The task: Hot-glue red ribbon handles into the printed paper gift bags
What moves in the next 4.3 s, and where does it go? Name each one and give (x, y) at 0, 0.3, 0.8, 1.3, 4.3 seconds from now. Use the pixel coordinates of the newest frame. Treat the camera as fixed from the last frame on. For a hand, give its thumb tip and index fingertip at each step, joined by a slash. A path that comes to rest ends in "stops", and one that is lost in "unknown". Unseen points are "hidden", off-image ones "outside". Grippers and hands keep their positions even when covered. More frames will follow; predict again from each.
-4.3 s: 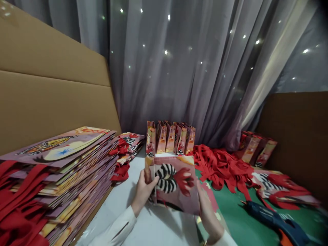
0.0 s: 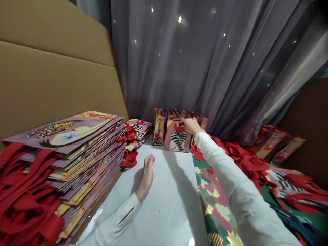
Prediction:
pink printed paper gift bag: (139, 126) (139, 126) (138, 125) (141, 102) hidden
right hand: (184, 125)/(181, 124) (173, 123)/(171, 117) (134, 141)/(136, 130) (140, 117)/(134, 106) (224, 184)/(215, 183)

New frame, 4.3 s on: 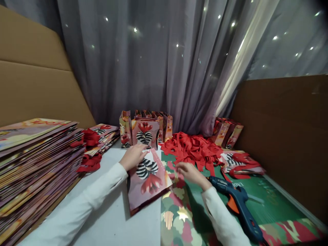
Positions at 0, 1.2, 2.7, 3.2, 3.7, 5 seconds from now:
pink printed paper gift bag: hidden hidden (148, 156) (148, 155) (145, 153) (145, 162)
red ribbon handle: (178, 166) (158, 203) (159, 209) (156, 210) (160, 198) (175, 199)
right hand: (179, 171)/(174, 172) (159, 198)/(162, 204) (157, 180)/(155, 183) (156, 179)/(157, 182) (161, 206)/(164, 219) (190, 165)/(189, 169)

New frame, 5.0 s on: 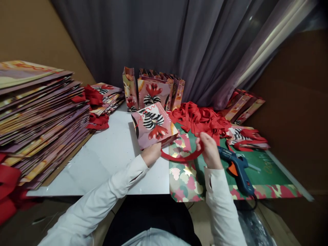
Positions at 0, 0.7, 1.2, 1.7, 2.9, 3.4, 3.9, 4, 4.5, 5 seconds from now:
pink printed paper gift bag: (154, 125) (154, 127) (155, 126) (155, 126) (154, 127) (157, 128) (161, 130) (160, 130) (161, 131) (164, 133)
red ribbon handle: (181, 159) (174, 169) (174, 167) (174, 167) (175, 169) (177, 170) (177, 171) (176, 169) (172, 172) (175, 176)
left hand: (159, 148)/(164, 146) (167, 146)/(168, 144) (167, 145)/(165, 145) (167, 145)/(165, 145) (168, 145)/(169, 142) (170, 147)/(172, 148) (171, 151)/(174, 147) (165, 151)/(168, 149) (158, 159)/(162, 154) (154, 169)/(167, 163)
right hand: (201, 133)/(199, 136) (170, 148)/(172, 151) (168, 147)/(171, 152) (169, 147)/(171, 153) (171, 143)/(172, 147) (170, 143)/(172, 145) (177, 142)/(175, 130) (178, 141)/(171, 134) (176, 138)/(173, 135) (181, 133)/(178, 131)

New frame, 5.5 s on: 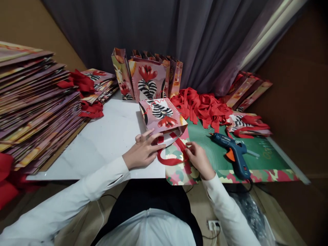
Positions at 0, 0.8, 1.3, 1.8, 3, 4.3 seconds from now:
red ribbon handle: (176, 162) (181, 156) (181, 155) (177, 167) stops
blue hot glue gun: (235, 150) (235, 150) (235, 150) (233, 148) (182, 137) (183, 135)
right hand: (186, 150)/(185, 147) (163, 163)/(160, 152) (166, 166)/(164, 154) (232, 162)/(237, 163) (190, 145)/(183, 140) (191, 144)/(184, 139)

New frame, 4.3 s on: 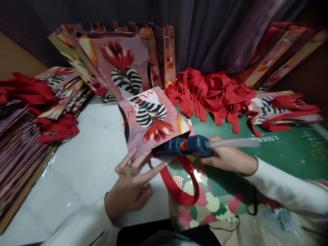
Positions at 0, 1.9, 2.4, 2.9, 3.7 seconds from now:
pink printed paper gift bag: (153, 122) (143, 124) (142, 123) (145, 121) (152, 120)
red ribbon handle: (186, 200) (183, 208) (182, 205) (183, 202) (186, 198)
blue hot glue gun: (190, 146) (176, 158) (189, 156) (204, 154) (179, 149)
left hand: (147, 183)/(163, 166) (155, 183)/(166, 164) (152, 184)/(164, 166) (147, 182)/(164, 166) (143, 182)/(162, 166)
right hand: (202, 158)/(192, 150) (209, 154)/(204, 150) unknown

